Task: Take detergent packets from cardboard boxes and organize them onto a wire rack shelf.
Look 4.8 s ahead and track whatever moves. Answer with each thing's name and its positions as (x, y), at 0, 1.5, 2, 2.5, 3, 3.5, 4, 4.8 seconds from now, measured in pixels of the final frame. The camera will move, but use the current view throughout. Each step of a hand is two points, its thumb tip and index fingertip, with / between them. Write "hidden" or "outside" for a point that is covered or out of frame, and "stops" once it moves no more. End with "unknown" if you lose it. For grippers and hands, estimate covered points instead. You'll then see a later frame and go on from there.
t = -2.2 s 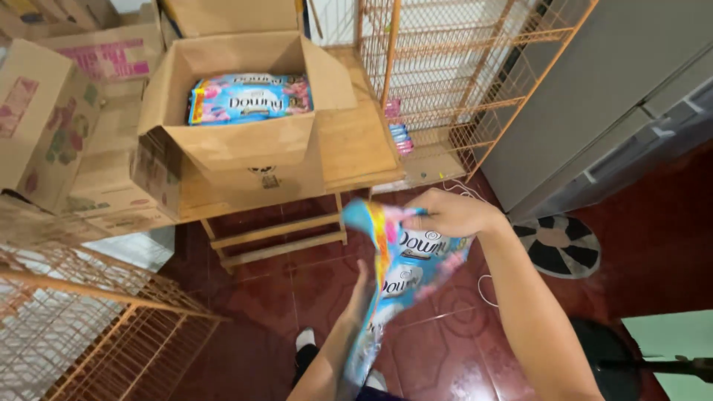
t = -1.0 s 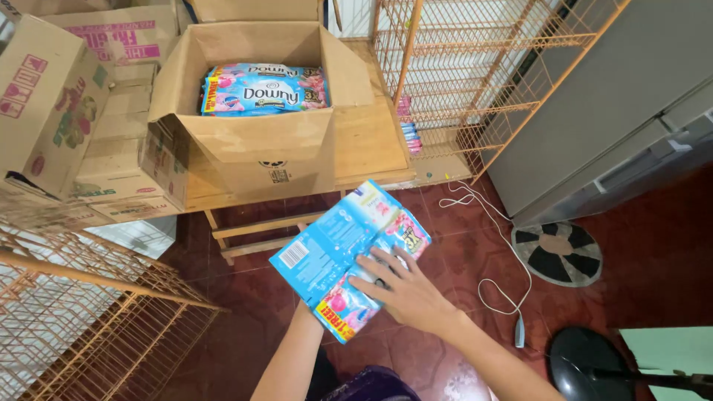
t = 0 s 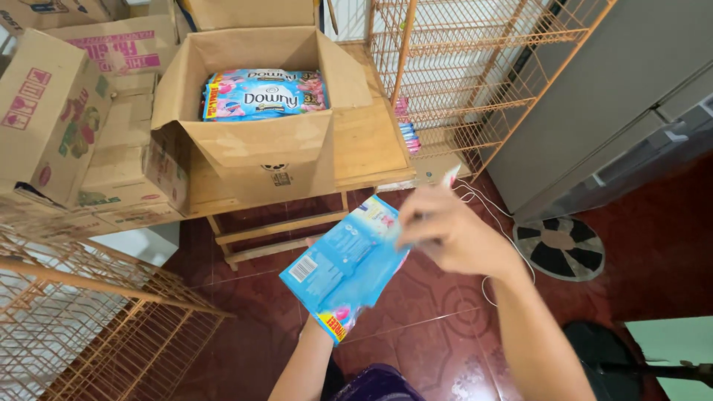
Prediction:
blue Downy sachet strip: (348, 263) (365, 272) (429, 293) (406, 284) (375, 296) (386, 291) (391, 297) (417, 310)
left hand: (299, 237)/(355, 224) (315, 234)/(369, 224) (372, 259)/(401, 237) (399, 259)/(402, 249) (390, 273)/(393, 270) (402, 289)/(402, 278) (428, 262)/(420, 248) (429, 261)/(423, 267)
right hand: (416, 244)/(403, 241) (439, 279)/(425, 266) (503, 265)/(458, 235) (471, 263)/(435, 237) (423, 255)/(418, 225) (423, 257)/(415, 250) (431, 239)/(425, 236) (434, 259)/(413, 250)

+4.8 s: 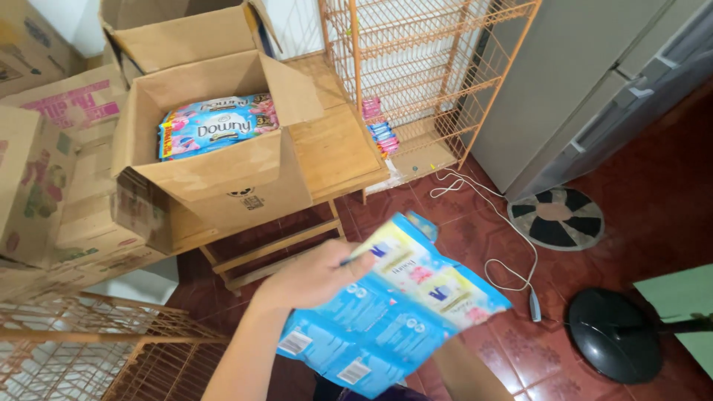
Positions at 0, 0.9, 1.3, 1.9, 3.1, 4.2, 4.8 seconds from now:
blue Downy sachet strip: (390, 306) (358, 275) (316, 284) (334, 293) (342, 297) (367, 286) (462, 268)
left hand: (371, 258)/(375, 264) (293, 234)/(300, 229) (307, 247)/(302, 241) (317, 259)/(318, 253) (295, 302)/(308, 295) (361, 269)/(376, 269) (405, 254)/(416, 258)
right hand: (409, 253)/(390, 247) (373, 241)/(348, 240) (342, 250)/(329, 242) (325, 284)/(336, 217) (367, 275)/(360, 243) (413, 271)/(408, 246) (484, 268)/(477, 258)

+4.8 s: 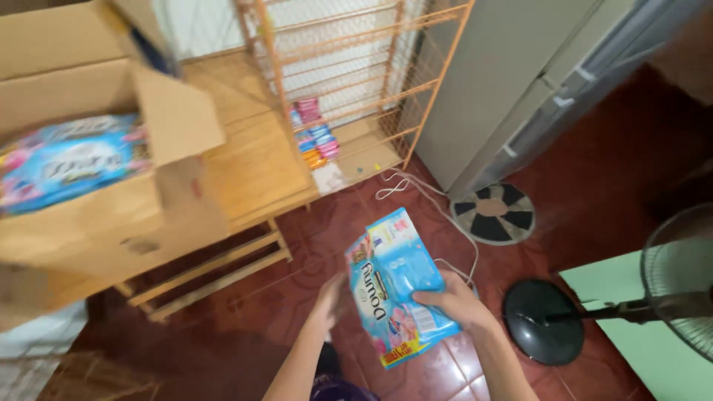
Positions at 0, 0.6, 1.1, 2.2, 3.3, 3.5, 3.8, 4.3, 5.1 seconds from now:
blue Downy sachet strip: (398, 290) (429, 227) (412, 153) (377, 152) (362, 134) (361, 131) (360, 121) (362, 129) (362, 133)
left hand: (343, 272)/(355, 275) (415, 201)/(423, 208) (412, 136)/(409, 136) (365, 143)/(372, 145) (355, 128)/(349, 120) (356, 127)/(351, 117) (351, 131)/(343, 123) (350, 133)/(350, 125) (373, 140)/(353, 130)
right hand: (416, 299)/(410, 285) (432, 231)/(422, 209) (454, 159)/(445, 143) (399, 144)/(386, 145) (372, 126)/(374, 111) (372, 125)/(372, 109) (378, 120)/(384, 102) (374, 123)/(373, 110) (375, 128)/(376, 113)

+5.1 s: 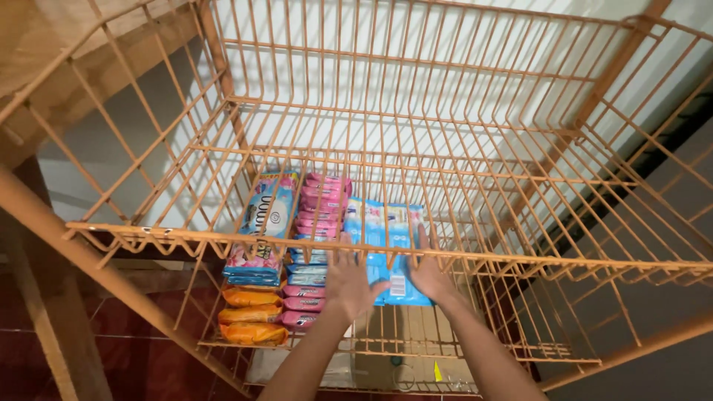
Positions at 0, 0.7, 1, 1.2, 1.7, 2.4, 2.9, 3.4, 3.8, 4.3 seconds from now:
blue Downy sachet strip: (387, 251) (383, 257) (381, 250) (382, 250) (360, 264) stops
left hand: (389, 277)/(360, 238) (379, 323)/(360, 252) (377, 317)/(354, 255) (379, 316)/(356, 254) (370, 347)/(362, 347) unknown
right hand: (408, 254)/(422, 226) (404, 325)/(408, 260) (412, 311)/(410, 269) (409, 313)/(421, 256) (411, 376)/(404, 356) unknown

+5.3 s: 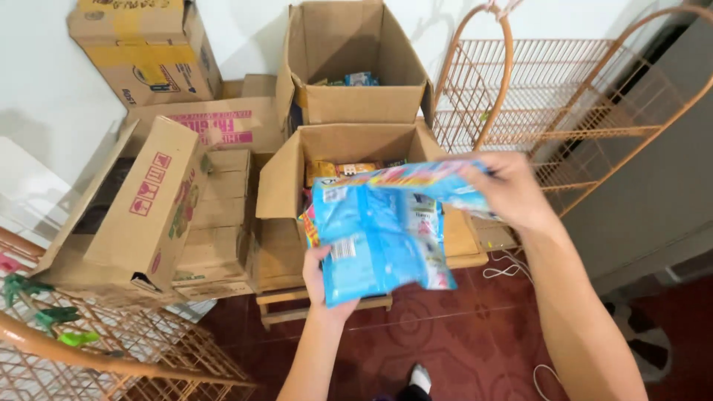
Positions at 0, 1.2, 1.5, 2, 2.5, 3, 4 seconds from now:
blue Downy sachet strip: (381, 228) (408, 318) (419, 328) (418, 316) (418, 319) (374, 336) (422, 301)
left hand: (325, 246)/(349, 223) (361, 343)/(377, 331) (358, 343)/(375, 341) (350, 324)/(353, 334) (394, 324)/(399, 305) (363, 326)/(379, 332) (426, 295)/(415, 260)
right hand: (451, 178)/(439, 171) (462, 262)/(460, 260) (455, 275)/(455, 269) (447, 286)/(443, 279) (484, 317)/(470, 305) (447, 310)/(438, 283) (424, 288)/(418, 275)

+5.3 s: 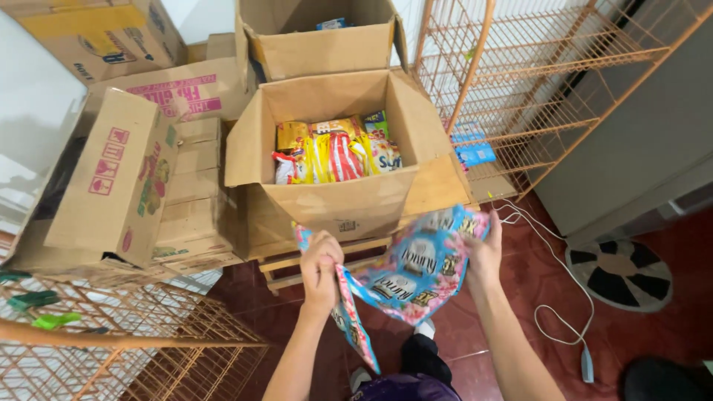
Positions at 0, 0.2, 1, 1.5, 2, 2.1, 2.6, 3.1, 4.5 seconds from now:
blue Downy sachet strip: (401, 278) (415, 277) (408, 271) (394, 261) (381, 285) (377, 286) (373, 303) (385, 281) (577, 284)
left hand: (328, 256)/(335, 265) (359, 254)/(365, 262) (369, 237)/(362, 233) (348, 283)/(383, 265) (316, 274)/(327, 262) (327, 274)/(332, 265) (382, 274)/(385, 274) (363, 243)/(362, 235) (536, 234)/(580, 248)
right hand: (461, 239)/(490, 210) (454, 228)/(489, 189) (401, 253)/(404, 196) (417, 261)/(434, 184) (464, 292)/(454, 246) (470, 294)/(458, 266) (429, 269)/(391, 263) (416, 263)/(404, 259) (625, 288)/(598, 275)

